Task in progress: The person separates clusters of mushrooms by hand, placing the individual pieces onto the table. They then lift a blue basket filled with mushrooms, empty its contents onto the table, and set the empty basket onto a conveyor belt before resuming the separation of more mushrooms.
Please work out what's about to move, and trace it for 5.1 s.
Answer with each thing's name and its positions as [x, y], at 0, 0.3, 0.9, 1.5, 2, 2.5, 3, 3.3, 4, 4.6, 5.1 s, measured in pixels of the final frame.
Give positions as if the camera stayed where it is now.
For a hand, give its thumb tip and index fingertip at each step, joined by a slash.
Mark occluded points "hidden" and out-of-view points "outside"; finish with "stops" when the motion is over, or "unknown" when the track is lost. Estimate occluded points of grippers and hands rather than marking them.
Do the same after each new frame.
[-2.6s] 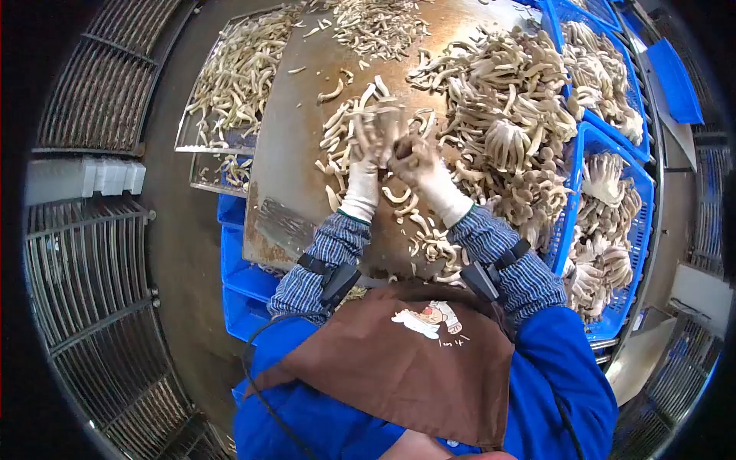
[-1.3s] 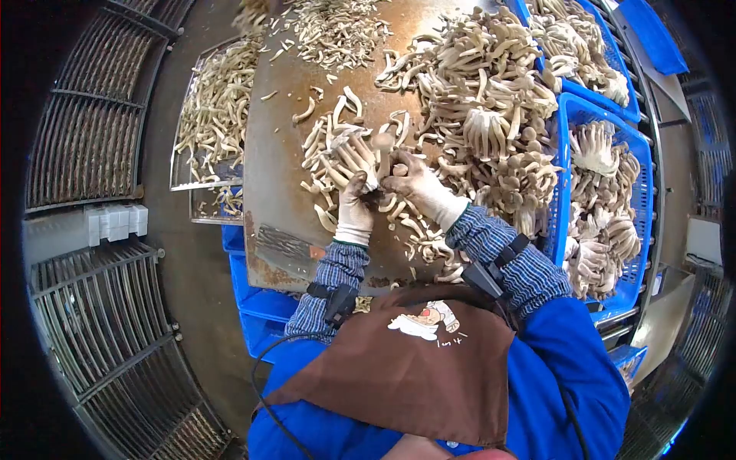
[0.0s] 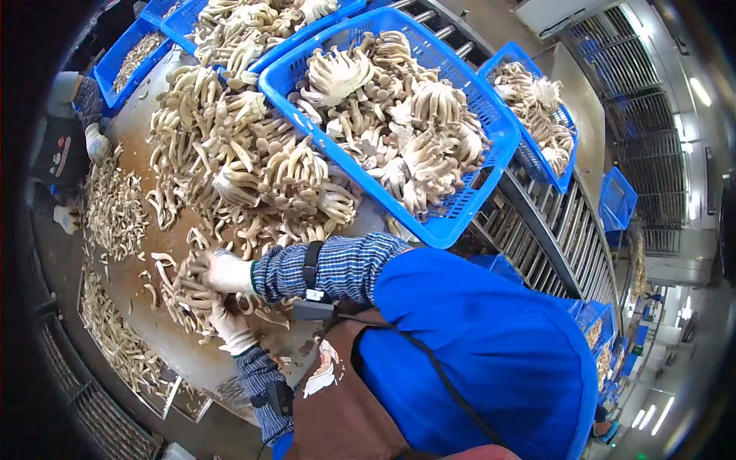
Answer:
mushroom cluster: [198, 283] [189, 280] [189, 289] [188, 291] [190, 300] [191, 299] hidden hidden hidden hidden hidden
small mushroom cluster: hidden hidden hidden hidden hidden hidden [202, 276] [192, 303] [192, 306] [192, 301] [199, 295]
left hand: [214, 294]/[214, 283] [207, 292]/[200, 283] [202, 295]/[195, 287] [207, 289]/[192, 289] [205, 299]/[200, 291] [203, 299]/[201, 290] [202, 302]/[201, 297] [199, 305]/[195, 296] [204, 303]/[198, 299] [204, 303]/[203, 298] [217, 295]/[211, 293]
right hand: [204, 275]/[201, 267] [204, 284]/[192, 280] [203, 286]/[194, 281] [201, 285]/[199, 283] [210, 278]/[203, 272] [202, 278]/[196, 269] [190, 266]/[193, 265] [193, 301]/[193, 292] [196, 292]/[201, 291] [213, 286]/[206, 276] [205, 287]/[202, 283]

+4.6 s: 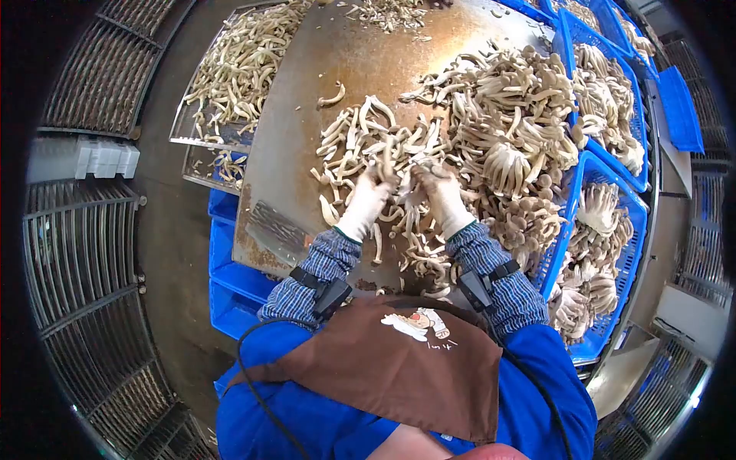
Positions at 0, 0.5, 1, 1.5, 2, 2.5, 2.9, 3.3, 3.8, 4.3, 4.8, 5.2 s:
bunch of separated mushrooms: [371, 140] [371, 140] [371, 140] [371, 140] [371, 101] stops
brown-capped mushroom cluster: hidden hidden hidden hidden hidden hidden hidden hidden hidden [509, 269] [471, 236] [436, 226]
left hand: [397, 178]/[394, 171] [394, 182]/[387, 172] [394, 178]/[394, 167] [370, 221]/[371, 215] [381, 131]/[372, 120] [413, 214]/[411, 205] [398, 194]/[390, 188] [421, 231]/[404, 204] [343, 277]/[346, 281] [367, 296]/[366, 291] [468, 229]/[471, 222] [420, 222]/[421, 213]
right hand: [415, 181]/[414, 166] [410, 172]/[407, 165] [417, 183]/[404, 165] [412, 231]/[432, 207] [411, 115]/[422, 105] [451, 183]/[456, 165] [465, 255]/[466, 249] [433, 227]/[442, 217] [429, 270]/[414, 256] [500, 266]/[520, 252] [474, 255]/[480, 239] [452, 233]/[456, 224]

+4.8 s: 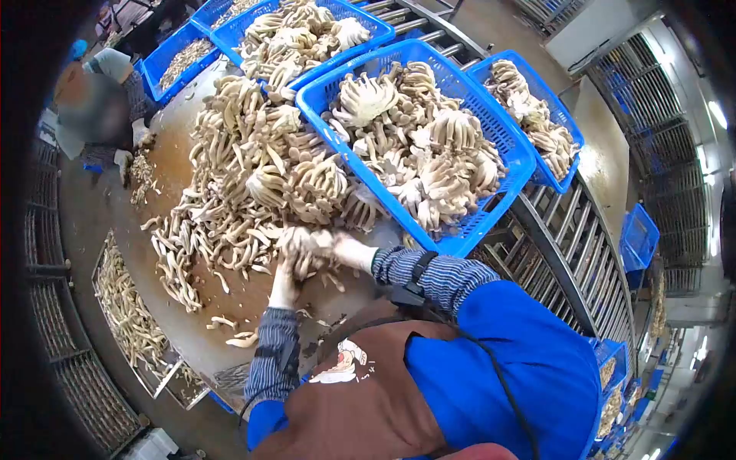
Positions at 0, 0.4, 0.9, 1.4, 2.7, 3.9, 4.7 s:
blue plastic basket: [529, 118] [529, 118] [482, 41] [465, 43] [598, 226] [582, 255] outside
brown-capped mushroom cluster: [304, 250] [272, 276] [269, 251] [291, 243] hidden hidden hidden
left hand: [290, 251]/[296, 241] [265, 286]/[262, 279] [265, 268]/[250, 262] [296, 255]/[282, 233] [270, 229]/[246, 211] [590, 227]/[588, 217] outside
right hand: [320, 256]/[315, 240] [274, 272]/[282, 259] [467, 76]/[464, 72] [487, 90]/[483, 94] [555, 215]/[556, 216] [580, 339]/[577, 337] [444, 280]/[438, 279]

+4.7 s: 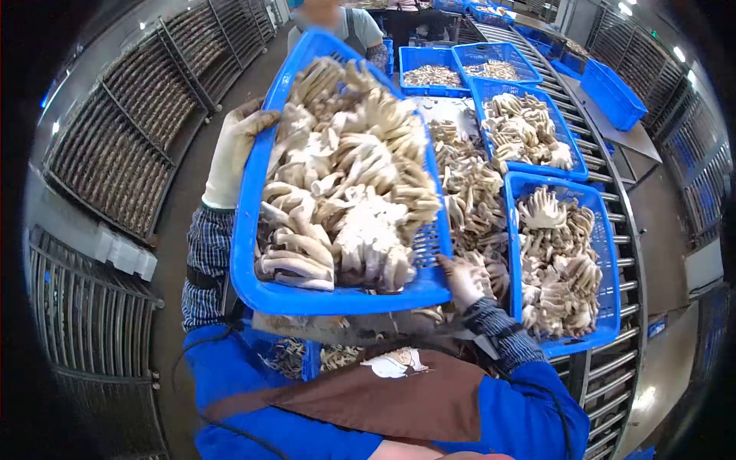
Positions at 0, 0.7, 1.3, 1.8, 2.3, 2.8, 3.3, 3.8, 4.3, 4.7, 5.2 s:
blue plastic basket: [343, 184] [483, 218] [445, 178] [632, 303] outside [542, 455] [502, 458] hidden hidden hidden hidden
left hand: [280, 117]/[282, 104] [534, 159]/[530, 156] [337, 202]/[348, 197] [557, 263]/[569, 249] [534, 454]/[538, 451] [544, 443]/[552, 439] [490, 381]/[486, 373] [343, 292]/[338, 284] [312, 157]/[303, 167] [304, 178]/[301, 170] [295, 198]/[294, 199]
right hand: [441, 256]/[438, 261] [546, 240]/[539, 222] [526, 234]/[521, 232] [602, 396]/[600, 384] outside outside [545, 423]/[545, 419] [409, 299]/[402, 288] [314, 200]/[316, 197] [301, 166]/[310, 161] [300, 179]/[305, 184]

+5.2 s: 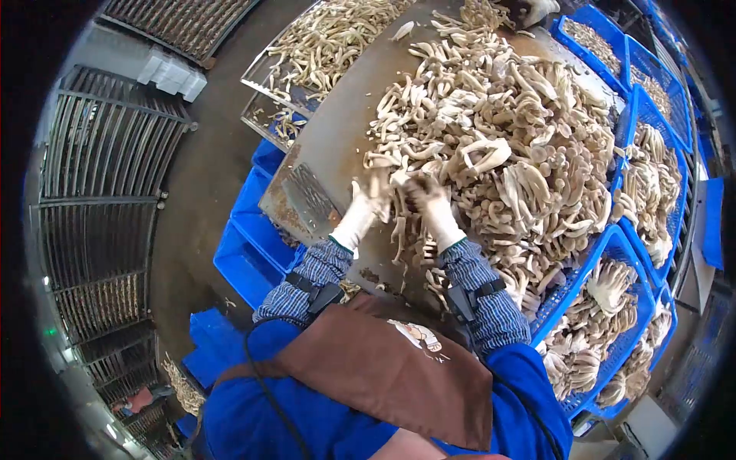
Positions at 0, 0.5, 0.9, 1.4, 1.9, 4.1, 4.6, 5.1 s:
left hand: [386, 199]/[386, 188] [366, 182]/[369, 177] [341, 167]/[328, 154] [356, 149]/[361, 149] [388, 154]/[379, 145] [272, 232]/[277, 231] [347, 189]/[344, 173] [365, 165]/[356, 157]
right hand: [408, 182]/[413, 181] [368, 168]/[377, 160] [396, 163]/[407, 143] [383, 179]/[403, 158] [382, 202]/[388, 183] [414, 162]/[418, 145] [414, 201]/[441, 175] [430, 208]/[453, 191]

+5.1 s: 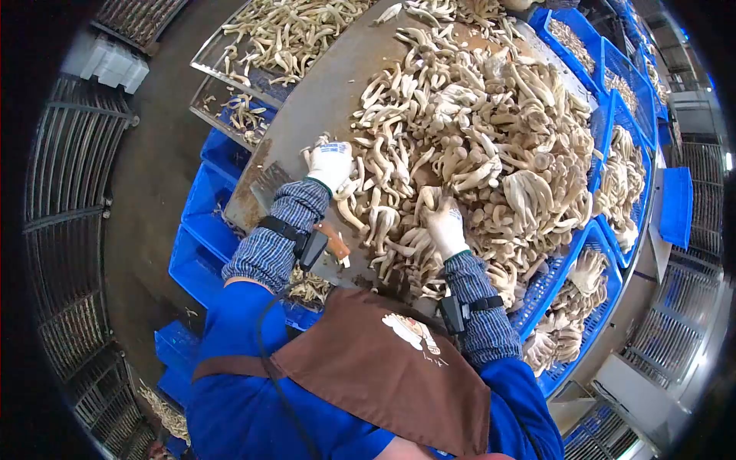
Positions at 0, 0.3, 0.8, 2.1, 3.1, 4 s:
left hand: [354, 163]/[342, 154] [364, 131]/[354, 126] [407, 131]/[401, 124] [259, 268]/[243, 260] [355, 157]/[355, 151] [370, 186]/[369, 169]
right hand: [428, 210]/[449, 191] [434, 204]/[449, 184] [429, 198]/[444, 191] [423, 205]/[429, 181] [395, 171]/[407, 160] [422, 197]/[426, 187]

